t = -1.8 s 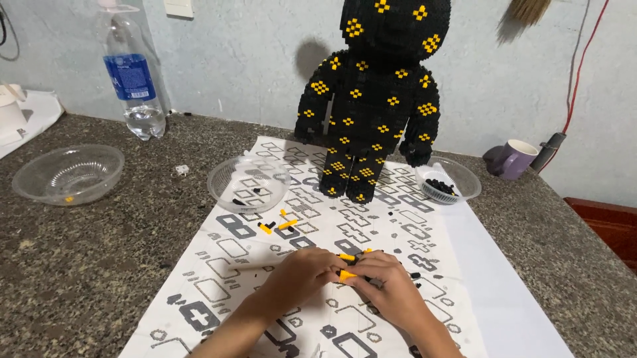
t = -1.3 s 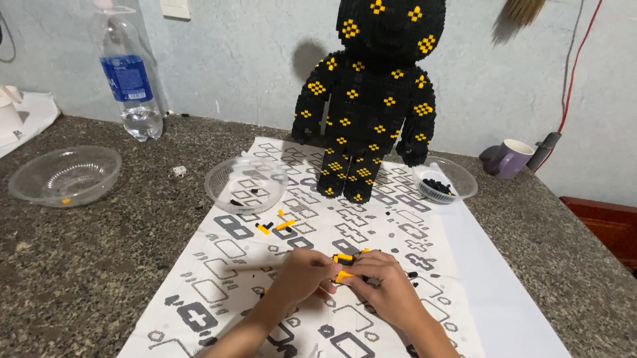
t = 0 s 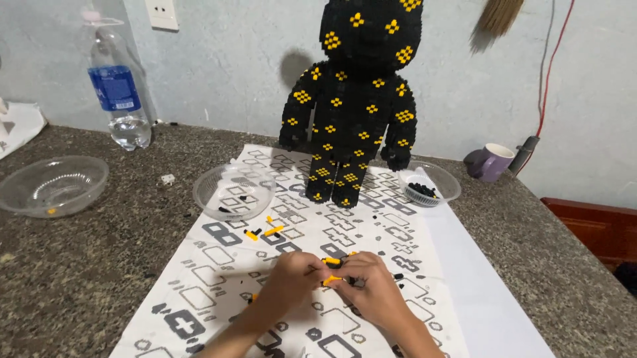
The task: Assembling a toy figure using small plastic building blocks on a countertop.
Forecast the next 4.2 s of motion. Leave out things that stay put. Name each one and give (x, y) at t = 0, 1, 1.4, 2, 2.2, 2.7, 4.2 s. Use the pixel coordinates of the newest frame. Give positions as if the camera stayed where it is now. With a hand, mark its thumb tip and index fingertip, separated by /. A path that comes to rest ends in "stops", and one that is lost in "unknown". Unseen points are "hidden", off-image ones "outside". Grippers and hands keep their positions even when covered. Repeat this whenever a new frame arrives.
yellow square block plate: (331, 280) (330, 279) (329, 279) (330, 280) (329, 280) (329, 282) (361, 251)
left hand: (325, 273)/(324, 275) (313, 262)/(312, 260) (315, 274)/(316, 271) (317, 278)/(318, 278) stops
right hand: (333, 287)/(332, 276) (330, 287)/(333, 280) (332, 290)/(330, 278) (332, 291)/(331, 278) (332, 292)/(330, 280) (331, 292)/(330, 283) (363, 255)/(361, 239)

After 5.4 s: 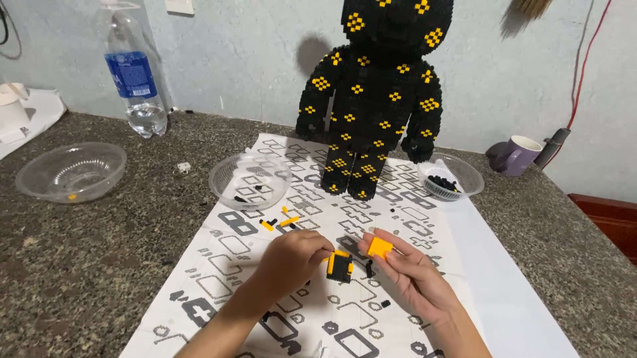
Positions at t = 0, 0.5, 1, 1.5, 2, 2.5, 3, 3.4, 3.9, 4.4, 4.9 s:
black and yellow block assembly: (339, 266) (339, 266) (339, 265) (351, 258) (355, 245) (343, 262) (346, 264) stops
left hand: (329, 253)/(327, 252) (328, 254)/(324, 253) (321, 255)/(324, 246) (328, 250)/(327, 244) (334, 246)/(337, 239) (336, 244)/(340, 237) (338, 250)/(340, 242) (337, 253)/(339, 244) (335, 254)/(342, 246) (340, 253)/(341, 245) (337, 255)/(339, 251)
right hand: (391, 255)/(374, 231) (392, 248)/(380, 233) (353, 271)/(356, 249) (343, 277)/(351, 243) (352, 260)/(364, 233) (367, 247)/(352, 240) (355, 263)/(355, 237) stops

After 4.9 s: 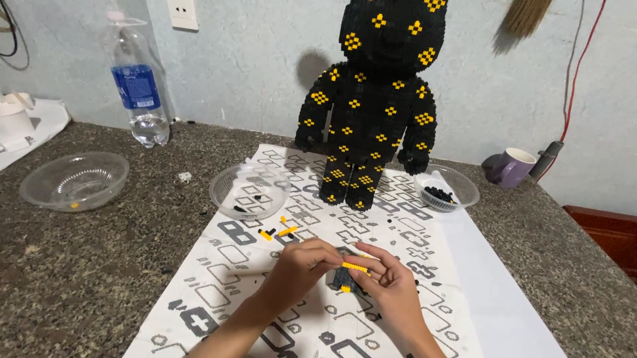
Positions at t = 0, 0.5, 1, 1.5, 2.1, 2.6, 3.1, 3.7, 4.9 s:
black and yellow block assembly: (349, 277) (349, 278) (353, 274) (352, 275) (351, 275) (352, 275) (354, 273) (356, 269) (363, 271)
left hand: (336, 265)/(338, 262) (336, 264)/(336, 263) (336, 263)/(341, 256) (337, 263)/(341, 258) (339, 261)/(342, 255) (339, 262)/(340, 257) (338, 258)/(344, 254) (341, 257)/(346, 251) (346, 272)/(346, 261)

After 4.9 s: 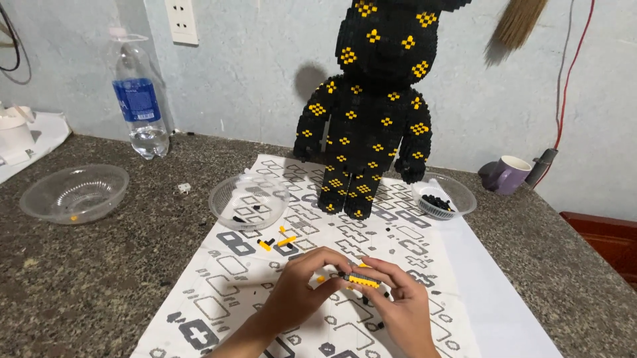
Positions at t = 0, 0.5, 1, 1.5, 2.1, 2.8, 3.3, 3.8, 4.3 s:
black and yellow block assembly: (361, 281) (351, 287) (349, 295) stops
small white plastic tool: hidden (318, 268) (301, 277) (336, 270) (331, 265) (306, 263) hidden hidden hidden
left hand: (344, 283)/(344, 271) (335, 273)/(334, 264) (286, 283)/(292, 265) (327, 271)/(329, 268) (323, 263)/(332, 260) (300, 261)/(302, 253) (320, 268)/(321, 265) (342, 279)/(343, 267) (327, 270)/(329, 266)
right hand: (363, 288)/(364, 260) (354, 286)/(351, 275) (349, 291)/(352, 280) (343, 318)/(346, 280) (344, 318)/(346, 279) (373, 291)/(374, 271) (365, 291)/(356, 278) (356, 279)/(353, 258) (347, 305)/(346, 264)

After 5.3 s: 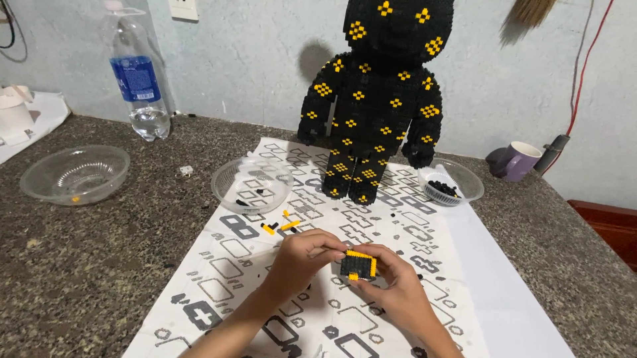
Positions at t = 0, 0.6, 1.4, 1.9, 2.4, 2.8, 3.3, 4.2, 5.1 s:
black and yellow block assembly: (358, 266) (358, 265) (359, 266) (362, 266) (367, 265) (368, 263) (369, 262) (358, 260) (342, 279)
left hand: (340, 256)/(341, 249) (340, 256)/(342, 249) (341, 258)/(343, 252) (341, 257)/(346, 250) (351, 270)/(356, 250) (352, 275)/(356, 252) (350, 266)/(352, 249) (339, 255)/(344, 248) (333, 267)/(332, 263)
right hand: (354, 285)/(353, 253) (354, 285)/(355, 253) (354, 287)/(355, 252) (356, 287)/(358, 253) (365, 279)/(369, 240) (378, 271)/(372, 252) (378, 274)/(375, 253) (370, 258)/(363, 248) (390, 277)/(385, 262)

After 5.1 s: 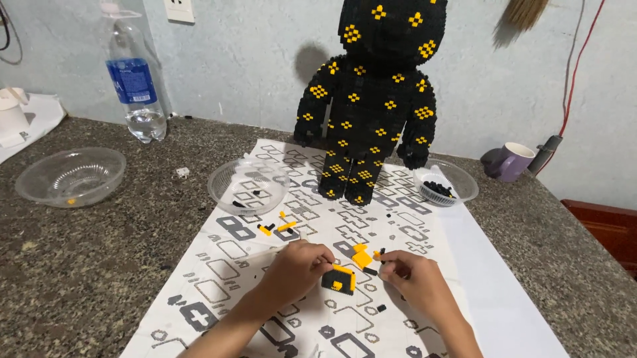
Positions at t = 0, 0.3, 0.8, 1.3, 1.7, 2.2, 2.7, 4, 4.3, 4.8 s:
left hand: (330, 268)/(329, 263) (335, 258)/(336, 251) (341, 256)/(339, 252) (327, 265)/(333, 259) (325, 267)/(327, 263) (325, 267)/(326, 265) (322, 268)/(326, 268) (329, 272)/(330, 266) stops
right hand: (387, 276)/(382, 261) (371, 261)/(367, 242) (357, 258)/(349, 245) (349, 278)/(344, 264) (349, 279)/(345, 265) (348, 277)/(345, 265) (347, 278)/(343, 265) (334, 299)/(338, 256) stops

